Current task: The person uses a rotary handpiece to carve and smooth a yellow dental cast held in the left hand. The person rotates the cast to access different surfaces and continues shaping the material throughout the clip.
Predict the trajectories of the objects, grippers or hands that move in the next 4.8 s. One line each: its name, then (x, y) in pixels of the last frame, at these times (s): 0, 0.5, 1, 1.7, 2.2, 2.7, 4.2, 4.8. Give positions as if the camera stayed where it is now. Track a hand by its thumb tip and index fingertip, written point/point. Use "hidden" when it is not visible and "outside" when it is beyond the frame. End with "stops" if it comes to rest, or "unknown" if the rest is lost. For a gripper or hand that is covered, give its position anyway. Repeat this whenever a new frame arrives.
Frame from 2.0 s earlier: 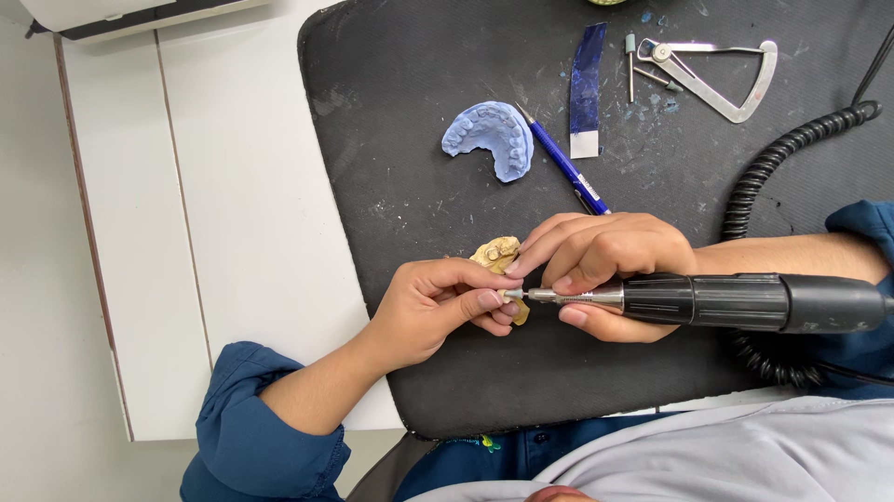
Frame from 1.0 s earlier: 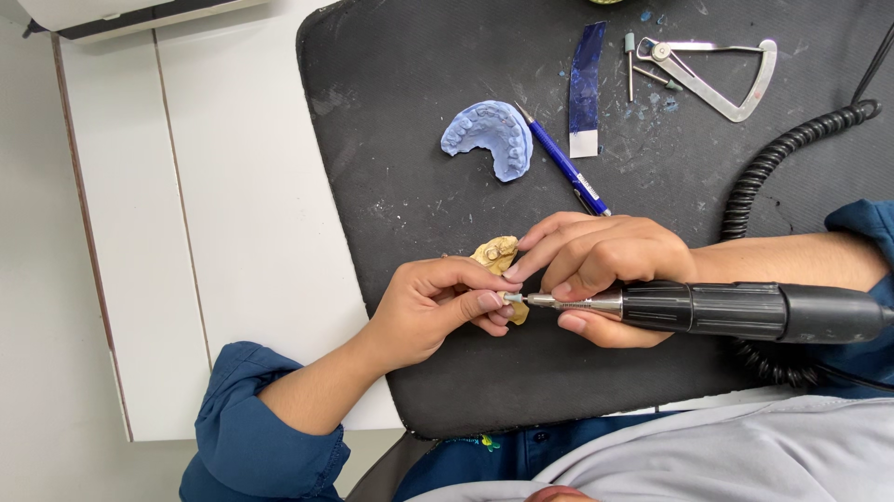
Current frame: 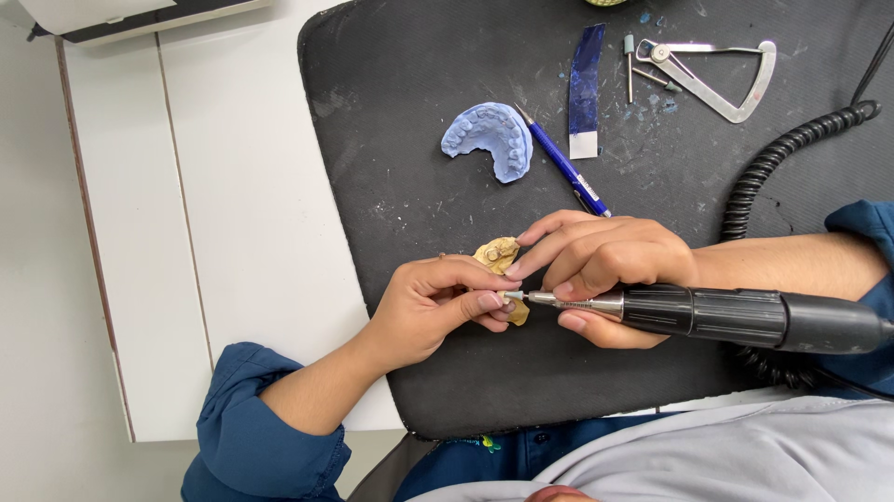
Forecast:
black rotary handpiece: (705, 312) (704, 315) (705, 315) (712, 302) (677, 252) (652, 262) (664, 349) (685, 330)
small tooth-colored dental bridge: (503, 297) (504, 299) (504, 299) (503, 293) (449, 222) (466, 235) (476, 283) (484, 283)
left hand: (493, 300)/(510, 285) (494, 303)/(511, 288) (492, 297)/(513, 290) (490, 295)/(511, 283) (446, 247)/(451, 237) (452, 255)/(450, 240) (488, 285)/(473, 276) (488, 286)/(486, 258)
right hand: (563, 313)/(568, 297) (562, 320)/(570, 301) (562, 316)/(570, 301) (575, 304)/(583, 288) (566, 234)/(577, 222) (545, 246)/(553, 232) (542, 308)/(556, 290) (557, 303)/(571, 283)

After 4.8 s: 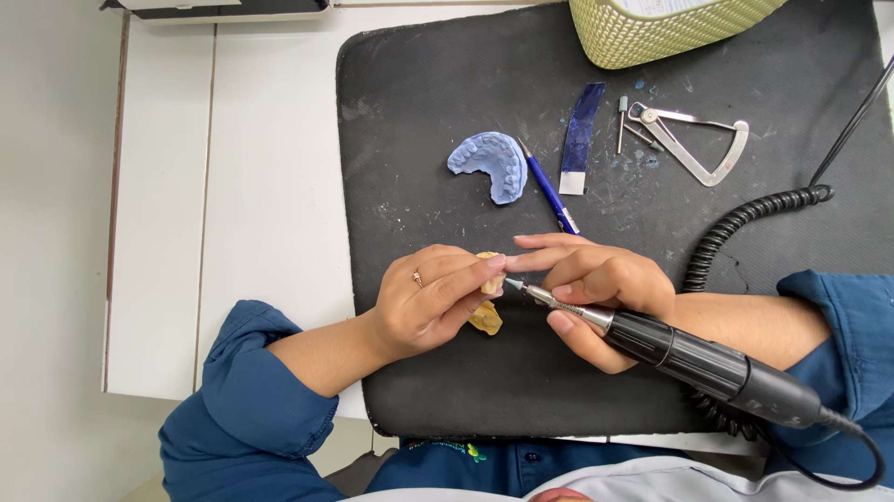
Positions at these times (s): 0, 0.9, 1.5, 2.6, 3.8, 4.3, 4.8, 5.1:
black rotary handpiece: (665, 347) (668, 344) (667, 346) (672, 350) (695, 289) (691, 297) (685, 304) (681, 312)
small tooth-colored dental bridge: (492, 284) (494, 286) (492, 292) (492, 301) (500, 263) (503, 268) (503, 277) (500, 279)
left hand: (492, 289)/(499, 260) (498, 299)/(503, 267) (496, 296)/(502, 271) (499, 300)/(500, 286) (497, 290)/(516, 235) (499, 290)/(521, 236) (498, 288)/(523, 258) (496, 284)/(522, 264)
right hand: (553, 312)/(570, 294) (552, 317)/(564, 298) (552, 316)/(565, 300) (552, 318)/(568, 300) (574, 282)/(581, 269) (570, 290)/(581, 279) (561, 296)/(573, 280) (563, 296)/(576, 278)

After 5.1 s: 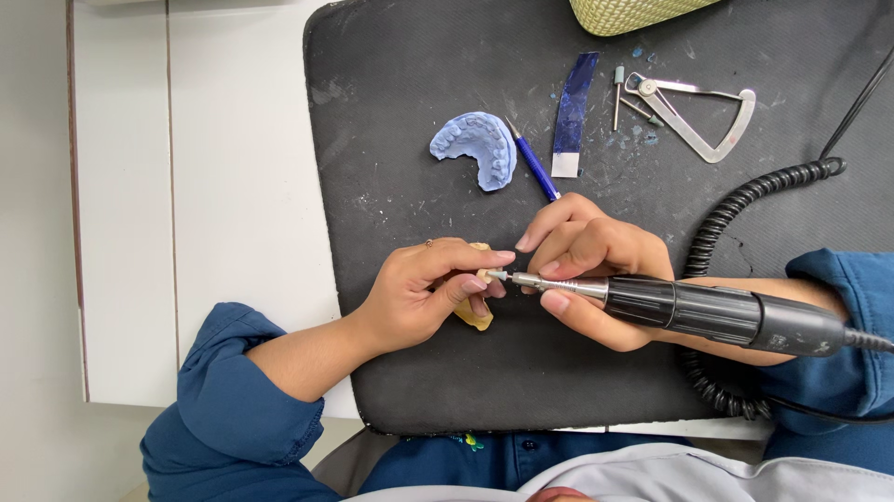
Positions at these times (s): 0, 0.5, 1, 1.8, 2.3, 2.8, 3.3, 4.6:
black rotary handpiece: (670, 305) (670, 307) (669, 318) (669, 317) (666, 337) (656, 350) (654, 358) (652, 364)
small tooth-colored dental bridge: (485, 276) (486, 281) (487, 286) (484, 297) (484, 290) (481, 291) stops
left hand: (481, 282)/(507, 260) (482, 283)/(505, 273) (479, 282)/(503, 282) (478, 284)/(497, 294) (483, 295)/(499, 287) (486, 299)/(500, 285) stops
right hand: (549, 293)/(562, 274) (548, 298)/(560, 281) (546, 302)/(560, 283) (547, 303)/(562, 285) (545, 314)/(561, 297) (537, 320)/(554, 302) (539, 322)/(553, 308) (537, 325)/(550, 314)

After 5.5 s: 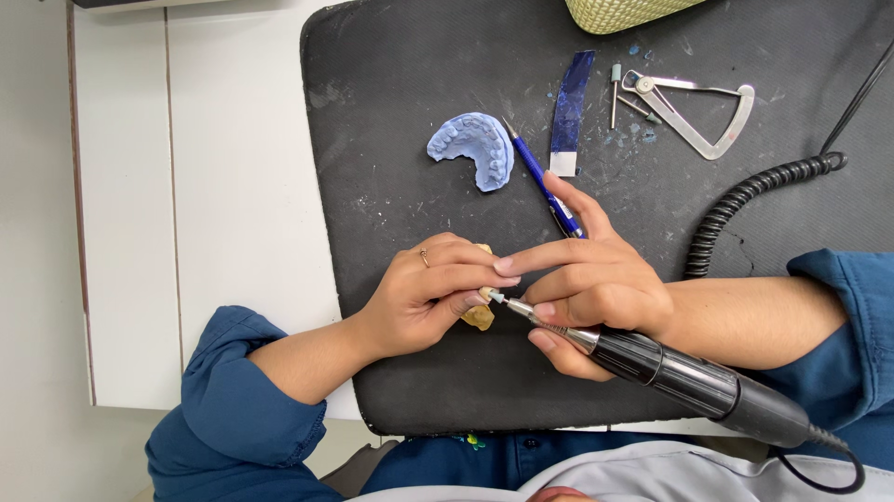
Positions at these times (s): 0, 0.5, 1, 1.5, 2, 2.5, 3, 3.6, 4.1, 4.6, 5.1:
black rotary handpiece: (657, 365) (651, 364) (652, 362) (657, 358) (658, 354) (663, 351) (660, 353) (656, 364) (649, 369) (644, 355) (626, 293)
small tooth-colored dental bridge: (486, 293) (484, 290) (486, 290) (485, 293) (483, 293) (483, 297) (485, 292) (484, 292) (485, 291) (483, 285) (484, 261)
left hand: (488, 299)/(503, 283) (487, 296)/(499, 287) (489, 296)/(498, 286) (486, 298)/(499, 291) (485, 298)/(498, 293) (480, 298)/(493, 298) (484, 298)/(492, 295) (491, 295)/(499, 282) (491, 290)/(502, 279) (485, 283)/(498, 272) (490, 261)/(496, 252)
right hand: (532, 323)/(554, 313) (533, 322)/(546, 312) (532, 318)/(547, 305) (538, 322)/(552, 309) (542, 319)/(552, 305) (544, 319)/(554, 307) (540, 316)/(553, 305) (533, 324)/(550, 311) (528, 322)/(546, 313) (530, 311)/(550, 305) (536, 279)/(547, 266)

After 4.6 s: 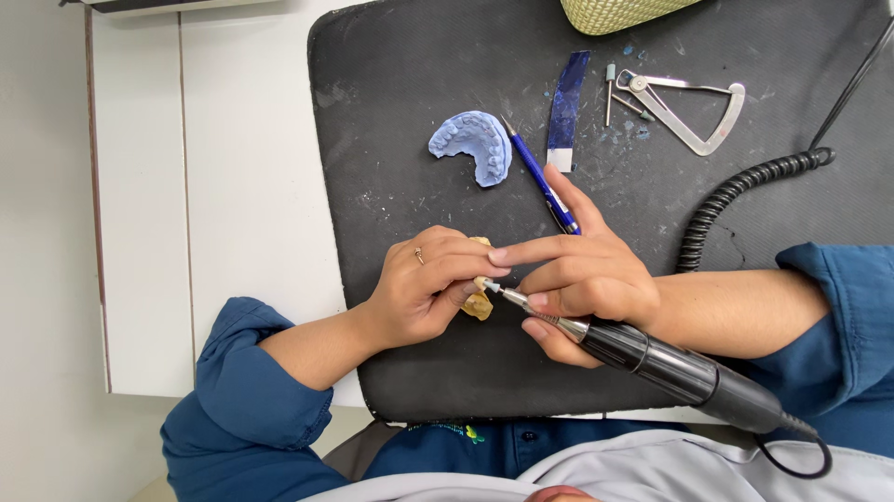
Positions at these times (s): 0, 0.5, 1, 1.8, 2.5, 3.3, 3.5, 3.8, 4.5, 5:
black rotary handpiece: (640, 353) (622, 292) (634, 282) (644, 307) (639, 335) (647, 332) stops
small tooth-colored dental bridge: (481, 283) (482, 259) (480, 232) (474, 231) (484, 250) (489, 247) stops
left hand: (483, 281)/(495, 270) (488, 260)/(494, 250) (476, 237)/(490, 229) (474, 247)/(476, 216) (496, 267)/(486, 237) (496, 264)/(492, 237) (495, 263)/(491, 233) (493, 260)/(491, 230) (487, 255)/(495, 224) (491, 255)/(490, 229)
right hand: (527, 309)/(547, 303) (534, 277)/(545, 265) (543, 256)/(562, 243) (559, 272)/(575, 247) (541, 292)/(553, 275) (536, 290)/(556, 268) (535, 288)/(554, 265) (536, 283)/(555, 262) (538, 279)/(556, 261) (536, 287)/(555, 267)

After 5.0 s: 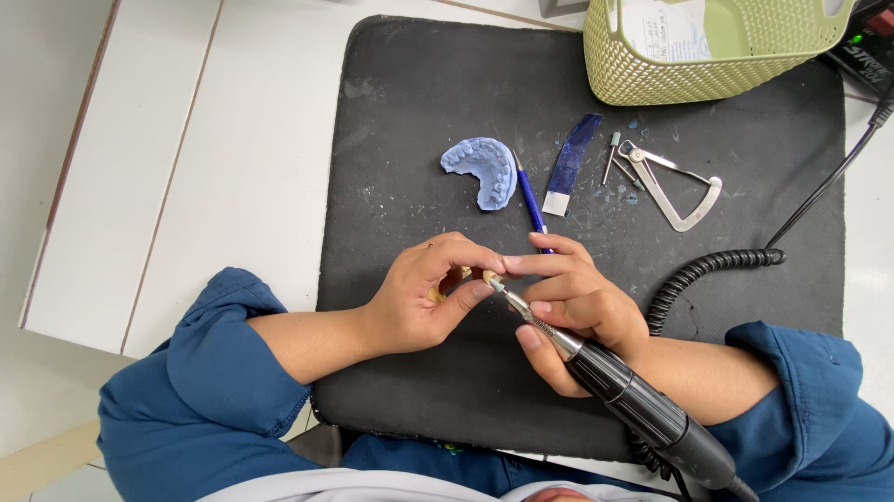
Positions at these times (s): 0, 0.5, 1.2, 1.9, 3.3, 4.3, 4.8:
black rotary handpiece: (612, 379) (612, 382) (625, 379) (675, 316) stops
small tooth-colored dental bridge: (489, 278) (487, 281) (488, 287) (466, 264) (454, 280) (445, 277) (453, 273)
left hand: (489, 290)/(495, 267) (494, 290)/(496, 270) (495, 287)/(498, 279) (463, 266)/(466, 256) (459, 286)/(448, 274) (445, 281)/(437, 268) (438, 268)/(430, 258)
right hand: (522, 327)/(548, 311) (521, 329)/(544, 313) (534, 336)/(555, 317) (588, 262)/(603, 253) stops

